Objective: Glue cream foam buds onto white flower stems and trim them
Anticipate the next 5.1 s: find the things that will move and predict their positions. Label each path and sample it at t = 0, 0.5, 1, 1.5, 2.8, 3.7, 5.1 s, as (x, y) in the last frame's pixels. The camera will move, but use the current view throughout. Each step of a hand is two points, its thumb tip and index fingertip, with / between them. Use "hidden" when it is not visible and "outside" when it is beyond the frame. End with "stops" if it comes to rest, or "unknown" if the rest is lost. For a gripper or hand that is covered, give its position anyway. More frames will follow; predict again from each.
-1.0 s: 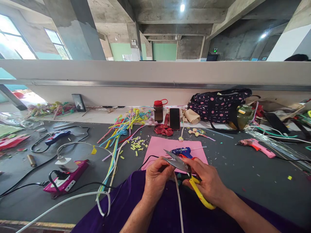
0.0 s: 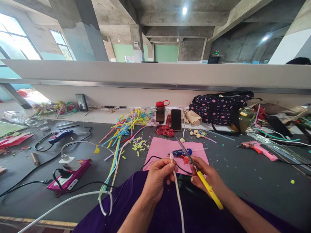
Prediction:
scissors with yellow and red handles: (198, 172) (201, 167) (192, 175) (191, 176) stops
white flower stem with cream bud: (178, 194) (174, 195) (172, 196) (173, 197) (172, 197) (174, 197) (175, 197)
left hand: (175, 164)/(175, 166) (175, 164)/(179, 169) (177, 165)/(179, 171) (178, 168)/(179, 174) (178, 168)/(177, 174) (177, 167)/(179, 172) (179, 170)/(179, 175)
right hand: (190, 177)/(187, 160) (193, 173)/(190, 158) (188, 183)/(185, 161) stops

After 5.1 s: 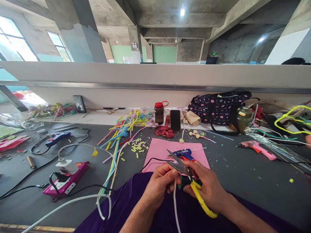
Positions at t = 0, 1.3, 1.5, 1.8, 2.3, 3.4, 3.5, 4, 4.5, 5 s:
right hand: (186, 186)/(183, 165) (186, 190)/(182, 167) (186, 191)/(183, 167) (186, 189)/(182, 166) (186, 189)/(182, 165) (185, 190)/(183, 166) (185, 190)/(183, 166) (187, 188)/(183, 166) (186, 193)/(182, 168) (186, 195)/(182, 169)

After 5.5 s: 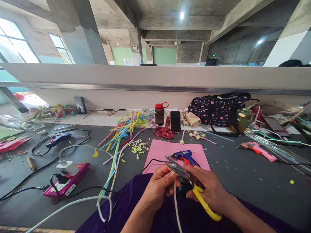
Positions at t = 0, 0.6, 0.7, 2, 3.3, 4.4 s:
scissors with yellow and red handles: (193, 185) (194, 187) (194, 187) (198, 186) (222, 168) (222, 168)
white flower stem with cream bud: (175, 199) (175, 200) (175, 200) (171, 200) (171, 209) (174, 209)
left hand: (176, 174)/(177, 178) (176, 174)/(177, 178) (176, 174)/(176, 179) (175, 174)/(177, 179) (187, 180)/(189, 189) (188, 177)/(189, 184)
right hand: (186, 196)/(183, 170) (187, 199)/(183, 171) (187, 201)/(182, 172) (191, 196)/(183, 171) (190, 181)/(183, 170) (194, 169)/(192, 170)

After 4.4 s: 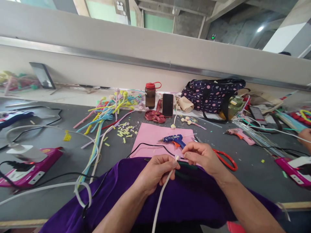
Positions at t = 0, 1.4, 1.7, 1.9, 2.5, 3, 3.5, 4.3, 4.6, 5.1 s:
white flower stem with cream bud: (161, 193) (160, 190) (159, 190) (159, 191) (159, 192) (159, 192) (159, 192) (161, 193) (154, 193) (154, 192)
right hand: (185, 154)/(183, 155) (182, 151)/(176, 156) (181, 154)/(177, 153) (180, 156)/(175, 153) (180, 158)/(175, 156) (180, 160)/(175, 153) (179, 163)/(174, 157) (179, 163)/(176, 160) (178, 165)/(176, 163) (180, 167)/(174, 158)

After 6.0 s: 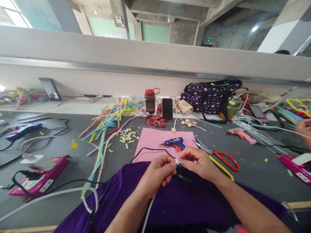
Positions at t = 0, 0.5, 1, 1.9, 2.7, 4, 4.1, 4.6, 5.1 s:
white flower stem with cream bud: (154, 197) (153, 198) (153, 198) (155, 195) (157, 193) (161, 193) (161, 193) (160, 195) (159, 196)
short pink pipe cleaner piece: hidden hidden hidden (179, 162) (177, 165) (178, 157) (178, 157) (184, 154) (181, 157)
left hand: (178, 163)/(174, 166) (179, 163)/(175, 166) (180, 163)/(176, 166) (180, 166)/(174, 166) (177, 161)/(174, 166) (176, 158)/(173, 166) (176, 158)/(172, 166) (180, 166)/(179, 164) (180, 167)/(186, 176)
right hand: (181, 163)/(181, 162) (181, 163)/(181, 163) (181, 162)/(182, 165) (182, 160)/(183, 163) (180, 166)/(182, 169) (181, 156)/(180, 161) (181, 159)/(179, 158) (184, 156)/(183, 158) (182, 158)/(182, 159)

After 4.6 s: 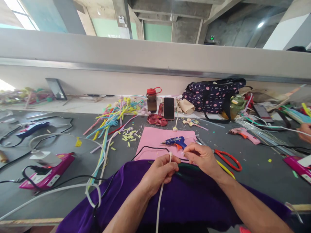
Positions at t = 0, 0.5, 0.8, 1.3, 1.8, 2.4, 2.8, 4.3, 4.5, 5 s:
white flower stem with cream bud: (161, 192) (159, 193) (157, 196) (156, 196) (153, 200) (152, 201) (153, 201) (155, 198) stops
short pink pipe cleaner piece: (185, 153) (182, 155) (182, 158) (181, 161) (183, 165) hidden hidden (195, 162) (195, 162) hidden
left hand: (180, 165)/(180, 163) (180, 166)/(187, 175) (180, 169)/(188, 178) (181, 172)/(188, 184) (181, 176)/(188, 187) (181, 176)/(187, 187) (181, 176)/(185, 186) (179, 170)/(185, 182) (179, 169)/(184, 182) (181, 169)/(186, 180)
right hand: (184, 155)/(184, 157) (183, 157)/(182, 158) (184, 158)/(183, 160) (184, 161)/(183, 164) (185, 164)/(185, 170) (185, 165)/(184, 171) (187, 166)/(183, 172) (183, 163)/(177, 164) stops

